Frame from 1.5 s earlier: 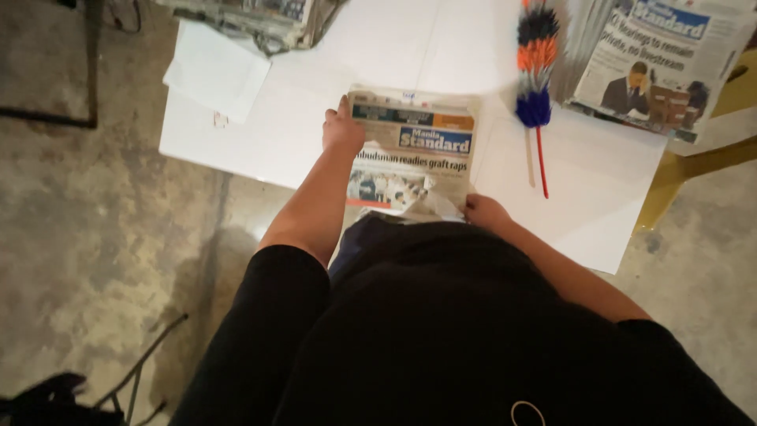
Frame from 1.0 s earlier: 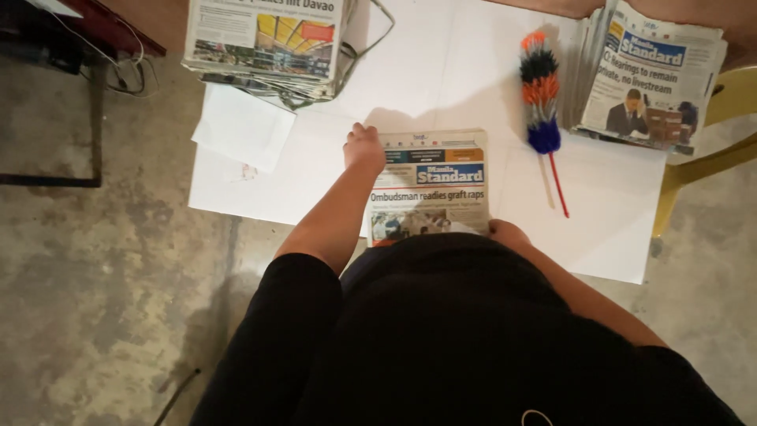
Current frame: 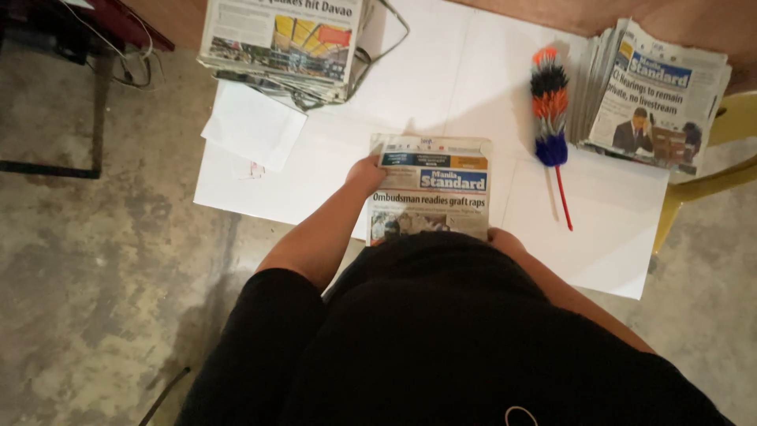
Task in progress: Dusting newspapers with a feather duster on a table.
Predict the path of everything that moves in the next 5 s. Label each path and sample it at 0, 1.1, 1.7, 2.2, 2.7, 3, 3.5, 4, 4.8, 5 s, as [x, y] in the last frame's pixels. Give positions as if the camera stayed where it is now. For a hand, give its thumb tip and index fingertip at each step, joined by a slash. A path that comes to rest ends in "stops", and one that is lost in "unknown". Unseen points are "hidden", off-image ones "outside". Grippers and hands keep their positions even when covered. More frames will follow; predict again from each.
Manila Standard newspaper with 'Ombudsman' headline: [431, 193] [529, 122] [449, 153] [452, 134] [477, 133] stops
multicolored feather duster with red handle: [550, 130] [550, 130] [550, 130] [550, 130] [550, 130] [550, 130] [550, 130] [550, 130] [541, 131] [440, 176]
left hand: [386, 169]/[382, 162] [414, 53]/[432, 54] [401, 144]/[386, 136] [415, 117]/[408, 106] [421, 165]/[431, 133] [424, 172]/[427, 138] [415, 165]/[412, 126] [405, 161]/[390, 123] [404, 203]/[414, 181] [383, 240]/[395, 216]
right hand: [482, 241]/[489, 240] [592, 134]/[591, 115] [488, 158]/[508, 143] [447, 165]/[452, 132] [438, 161]/[443, 131] [432, 163]/[436, 132] [462, 159]/[460, 140] [489, 170]/[492, 143] [548, 212]/[548, 215] [510, 233]/[505, 224]

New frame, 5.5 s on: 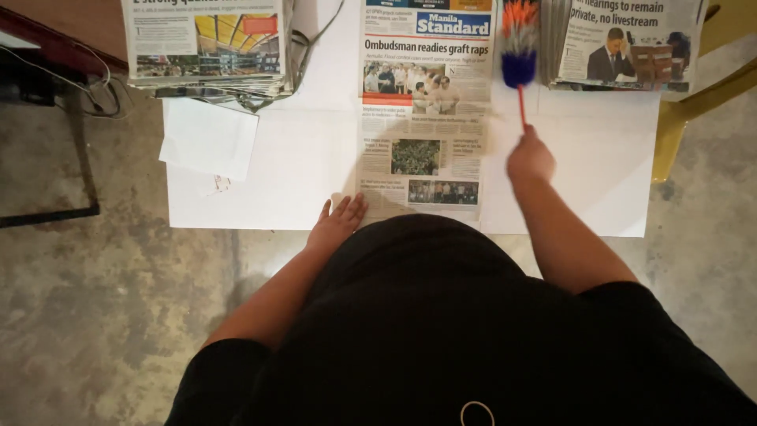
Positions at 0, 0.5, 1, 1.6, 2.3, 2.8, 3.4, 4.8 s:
Manila Standard newspaper with 'Ombudsman' headline: [425, 109] [425, 109] [425, 109] [425, 109] [425, 109] [425, 109] [425, 109] [426, 88]
multicolored feather duster with red handle: [518, 47] [486, 57] [415, 183] [417, 190] [487, 147] [446, 175] [539, 138] [542, 135]
left hand: [358, 229]/[364, 202] [359, 227]/[364, 200] [362, 225]/[365, 195] [346, 245]/[356, 217] [367, 219]/[372, 195] [363, 217]/[368, 194] [412, 208]/[413, 173] [404, 193]/[414, 182]
right hand: [523, 140]/[524, 128] [527, 149]/[525, 126] [521, 199]/[525, 187] [526, 212]/[524, 207] [547, 206]/[550, 210] [529, 228]/[527, 220] [548, 223]/[552, 226] [554, 223]/[552, 232]

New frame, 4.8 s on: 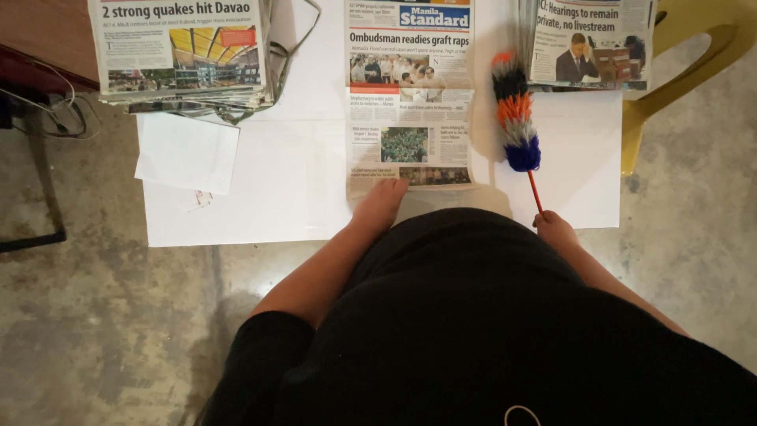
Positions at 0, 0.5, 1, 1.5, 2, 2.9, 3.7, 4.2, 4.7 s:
Manila Standard newspaper with 'Ombudsman' headline: [409, 93] [415, 91] [412, 96] [383, 98] [348, 104] [365, 99] [394, 96] [396, 100] [397, 109]
multicolored feather duster with red handle: [519, 133] [523, 131] [550, 99] [439, 116] [436, 131] [456, 120] [419, 117] [421, 118] [440, 62]
left hand: [395, 198]/[404, 186] [401, 193]/[402, 192] [371, 163]/[363, 163] [304, 166]/[292, 150] [261, 151]/[265, 140] [270, 196]/[267, 199] [289, 195]/[283, 191] [281, 193]/[280, 195] [392, 169]/[386, 146]
right hand: [538, 216]/[537, 225] [537, 216]/[533, 225] [528, 196]/[523, 208] [470, 200]/[471, 202] [472, 204]/[475, 205] [479, 199]/[480, 206] [469, 180]/[471, 162] [469, 183]/[471, 176] [451, 153]/[443, 160]

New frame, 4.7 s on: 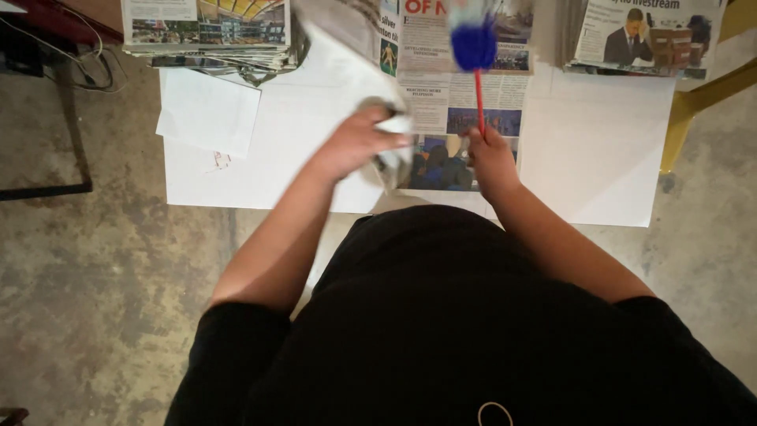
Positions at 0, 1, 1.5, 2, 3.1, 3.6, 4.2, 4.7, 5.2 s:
Manila Standard newspaper with 'Ombudsman' headline: [420, 77] [436, 83] [411, 81] [408, 80] [417, 85] stops
multicolored feather duster with red handle: [473, 30] [570, 41] [588, 65] [587, 52] [492, 69] [466, 76] [385, 128] [405, 44] [396, 127]
left hand: [406, 139]/[403, 116] [343, 115]/[327, 139] [292, 143]/[293, 161] [285, 160]/[286, 170] [321, 174]/[308, 154] [406, 193]/[413, 158] [359, 221]/[360, 191] [350, 226]/[358, 197] [350, 228]/[357, 190]
right hand: [473, 131]/[463, 138] [528, 140]/[527, 145] [539, 149]/[535, 155] [538, 151]/[535, 150] [491, 159]/[491, 159] [507, 149]/[507, 130] [472, 167]/[470, 166] [494, 73]/[488, 69] [485, 117]/[474, 113]

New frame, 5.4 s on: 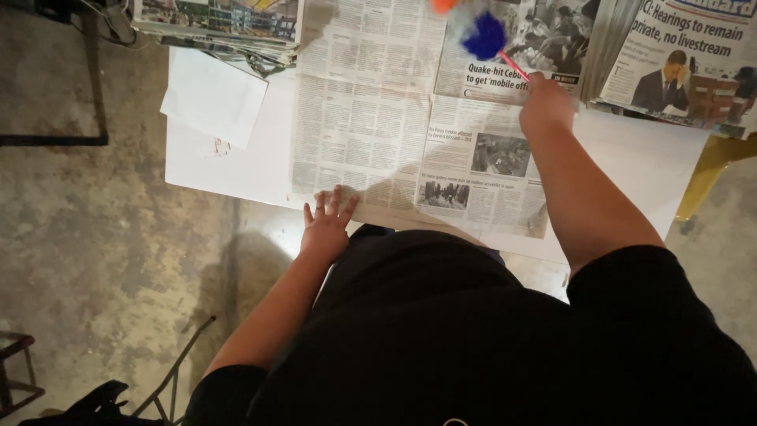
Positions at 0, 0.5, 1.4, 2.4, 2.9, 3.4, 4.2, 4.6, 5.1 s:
Manila Standard newspaper with 'Ombudsman' headline: [432, 93] [432, 93] [432, 93] [432, 93] [432, 93] [432, 93] [447, 103] [449, 105] [439, 109]
multicolored feather duster with red handle: [471, 21] [390, 121] [522, 71] [587, 242] [587, 213] [597, 200] [598, 199] [593, 200] [598, 165]
left hand: [340, 231]/[356, 195] [343, 238]/[354, 197] [342, 232]/[352, 196] [456, 226]/[473, 215] [480, 233]/[487, 219] [487, 232]/[492, 216] [502, 229]/[487, 226] [479, 205]/[466, 204] [377, 176]/[371, 180]
right hand: [534, 101]/[532, 90] [480, 120]/[462, 120] [518, 176]/[517, 177] [592, 322]/[592, 314] [612, 284]/[609, 283] [609, 280]/[609, 277] [608, 277]/[607, 275] [600, 272]/[601, 268] [561, 247]/[559, 246]

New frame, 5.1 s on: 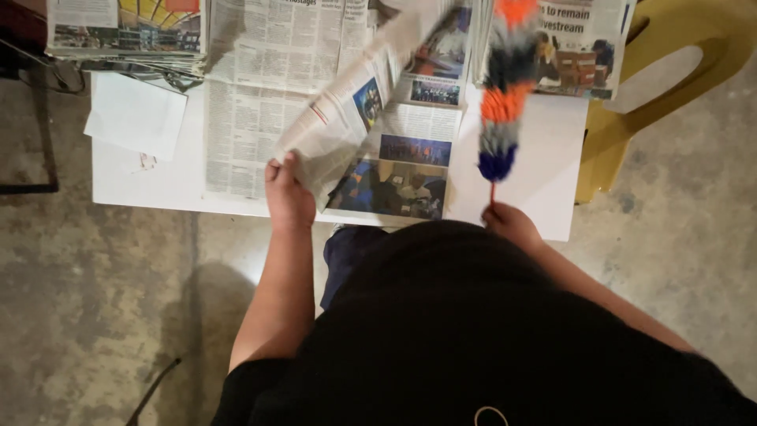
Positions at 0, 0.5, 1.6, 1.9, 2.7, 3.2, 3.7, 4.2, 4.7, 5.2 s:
Manila Standard newspaper with 'Ombudsman' headline: [341, 97] [325, 91] stops
multicolored feather duster with red handle: [500, 134] [402, 83] [412, 79] [413, 83] [337, 110] [320, 93] [297, 168] [304, 129] [413, 60] [515, 182]
left hand: [288, 158]/[284, 162] [210, 174]/[202, 162] [254, 156]/[249, 124] [281, 91]/[269, 52] [267, 212]/[279, 188] [253, 222]/[260, 188] [257, 232]/[264, 205] [253, 224]/[262, 186] [250, 218]/[260, 180] [274, 200]/[271, 172]
right hand: [486, 214]/[487, 215] [405, 173]/[406, 172] [415, 161]/[423, 155] [417, 165]/[424, 158] [391, 165]/[388, 157] [399, 104]/[393, 100] [379, 157]/[370, 153] [389, 164]/[389, 163] [437, 153]/[442, 153] [503, 258]/[506, 257]

